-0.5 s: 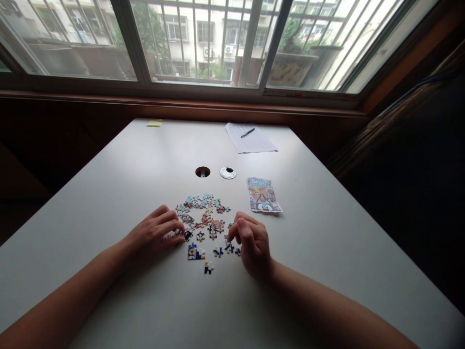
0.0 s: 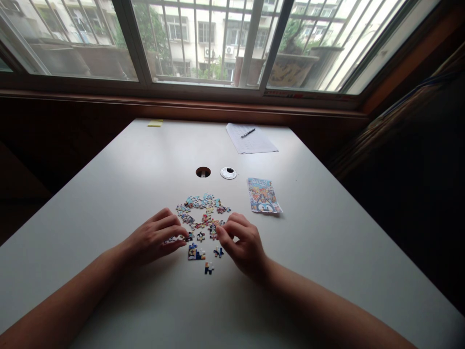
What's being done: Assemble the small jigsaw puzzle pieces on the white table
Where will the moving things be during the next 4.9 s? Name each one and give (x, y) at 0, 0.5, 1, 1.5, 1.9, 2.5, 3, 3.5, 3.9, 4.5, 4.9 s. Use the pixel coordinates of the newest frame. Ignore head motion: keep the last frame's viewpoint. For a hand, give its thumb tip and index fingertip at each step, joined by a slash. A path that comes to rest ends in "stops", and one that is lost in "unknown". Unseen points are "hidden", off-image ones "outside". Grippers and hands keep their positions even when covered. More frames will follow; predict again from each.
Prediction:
small multicolored jigsaw piece: (184, 239) (190, 243) (192, 245) (193, 243) (194, 246) (189, 236) (190, 235) (194, 242) (196, 243) (195, 238) (183, 224)
blue and white jigsaw piece: (217, 229) (200, 241) (199, 242) (199, 242) (199, 244) (200, 240) (200, 239) (198, 242) (200, 242) (201, 239) (210, 228)
left hand: (183, 242)/(189, 237) (185, 247)/(192, 241) (187, 250)/(194, 244) (188, 244)/(192, 243) (192, 248)/(194, 248) (186, 238)/(186, 234) (188, 237)/(189, 236) (191, 242)/(189, 244) (195, 243)/(193, 244) (194, 238)/(192, 241) (184, 223)/(185, 228)
right hand: (220, 227)/(222, 244) (203, 244)/(203, 244) (202, 245)/(203, 245) (203, 244)/(203, 246) (203, 247)/(202, 247) (206, 242)/(205, 244) (207, 240)/(206, 244) (203, 245)/(203, 243) (204, 245)/(203, 243) (207, 241)/(205, 243) (214, 228)/(214, 231)

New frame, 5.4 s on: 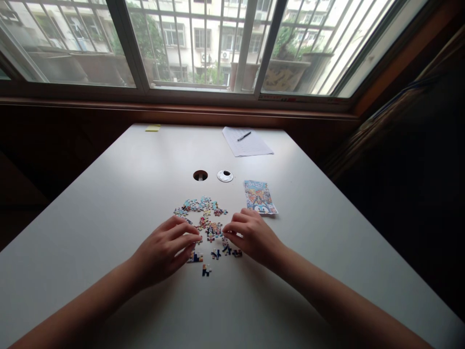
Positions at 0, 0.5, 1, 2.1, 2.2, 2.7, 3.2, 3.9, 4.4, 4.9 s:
left hand: (192, 246)/(205, 241) (202, 248)/(216, 240) (202, 249)/(214, 238) stops

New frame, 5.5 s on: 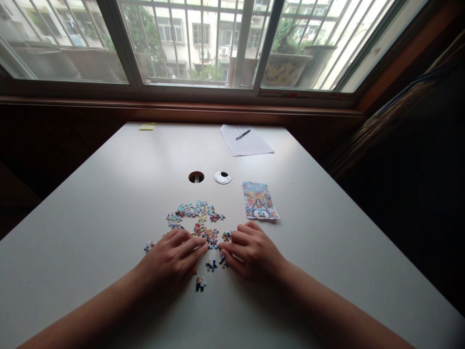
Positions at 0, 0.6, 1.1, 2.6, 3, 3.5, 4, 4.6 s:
left hand: (198, 262)/(208, 247) (198, 261)/(209, 247) (198, 261)/(209, 247) (198, 263)/(209, 248) (198, 263)/(209, 247) (192, 256)/(208, 248) (166, 231)/(173, 235) (156, 221)/(165, 227)
right hand: (223, 251)/(222, 250) (225, 250)/(223, 251) (230, 242)/(229, 245) (227, 265)/(226, 250) (227, 266)/(227, 249) (228, 267)/(226, 250) (236, 237)/(237, 239) (257, 212)/(251, 217)

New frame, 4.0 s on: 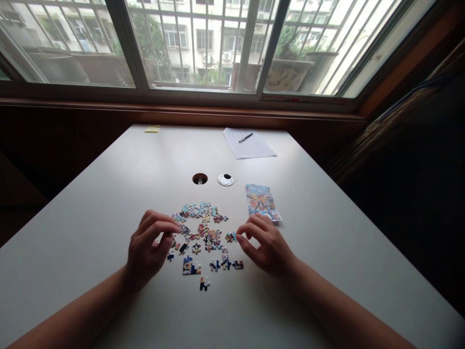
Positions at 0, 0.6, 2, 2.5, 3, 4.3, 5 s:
left hand: (172, 230)/(179, 234) (162, 221)/(171, 227) (162, 223)/(168, 227) (163, 219)/(169, 226) (163, 218)/(169, 224) (180, 215)/(182, 213) (180, 214)/(181, 213)
right hand: (240, 237)/(240, 239) (260, 214)/(254, 218) (252, 218)/(248, 226) (251, 218)/(248, 225) (250, 218)/(247, 226) (248, 219)/(244, 225) (246, 220)/(243, 226)

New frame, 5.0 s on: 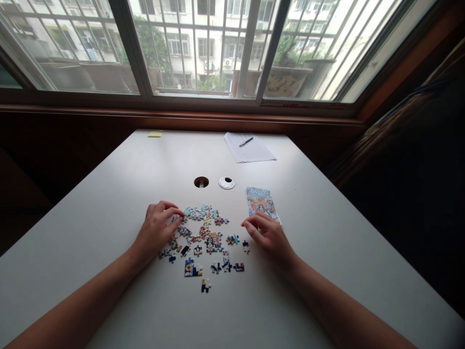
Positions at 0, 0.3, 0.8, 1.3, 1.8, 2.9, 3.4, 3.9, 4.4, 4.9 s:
reddish purple jigsaw piece: (219, 222) (219, 222) (219, 222) (220, 224) (220, 227) (212, 250) (221, 250) (215, 267) (214, 266) (217, 258)
left hand: (182, 217)/(183, 216) (181, 217)/(183, 216) (192, 240)/(206, 235) (200, 261)/(217, 251) (201, 260)/(216, 253) (205, 255)/(212, 249) (201, 264)/(210, 262) (202, 266)/(209, 271) (201, 270)/(208, 274) (203, 264)/(210, 257)
right hand: (247, 223)/(244, 229) (244, 228)/(237, 227) (228, 242)/(218, 225) (230, 242)/(221, 230) (226, 248)/(218, 229) (224, 260)/(212, 255) (228, 258)/(222, 253) (220, 271)/(219, 265) (219, 275)/(214, 260) (222, 263)/(220, 257)

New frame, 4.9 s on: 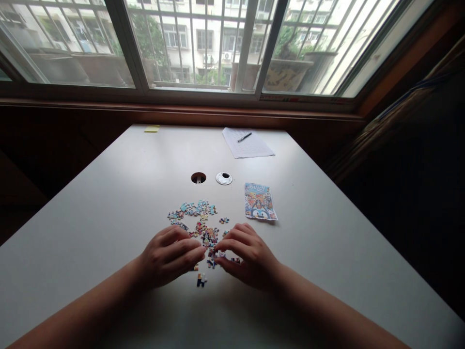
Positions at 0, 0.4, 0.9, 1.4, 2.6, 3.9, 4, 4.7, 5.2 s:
reddish purple jigsaw piece: (213, 253) (211, 253) (211, 255) (210, 254) (247, 244) (243, 255) (242, 254) (239, 257) (237, 259)
left hand: (199, 259)/(206, 252) (203, 256)/(208, 248) (198, 264)/(210, 256) (197, 266)/(210, 259) (202, 263)/(211, 258) (227, 287)/(238, 266) stops
right hand: (217, 258)/(216, 252) (215, 258)/(215, 251) (214, 262)/(214, 253) (218, 257)/(212, 253) (253, 248)/(254, 254) (251, 257)/(248, 255) (249, 256)/(247, 255) (244, 257)/(241, 254) (244, 260)/(240, 256)

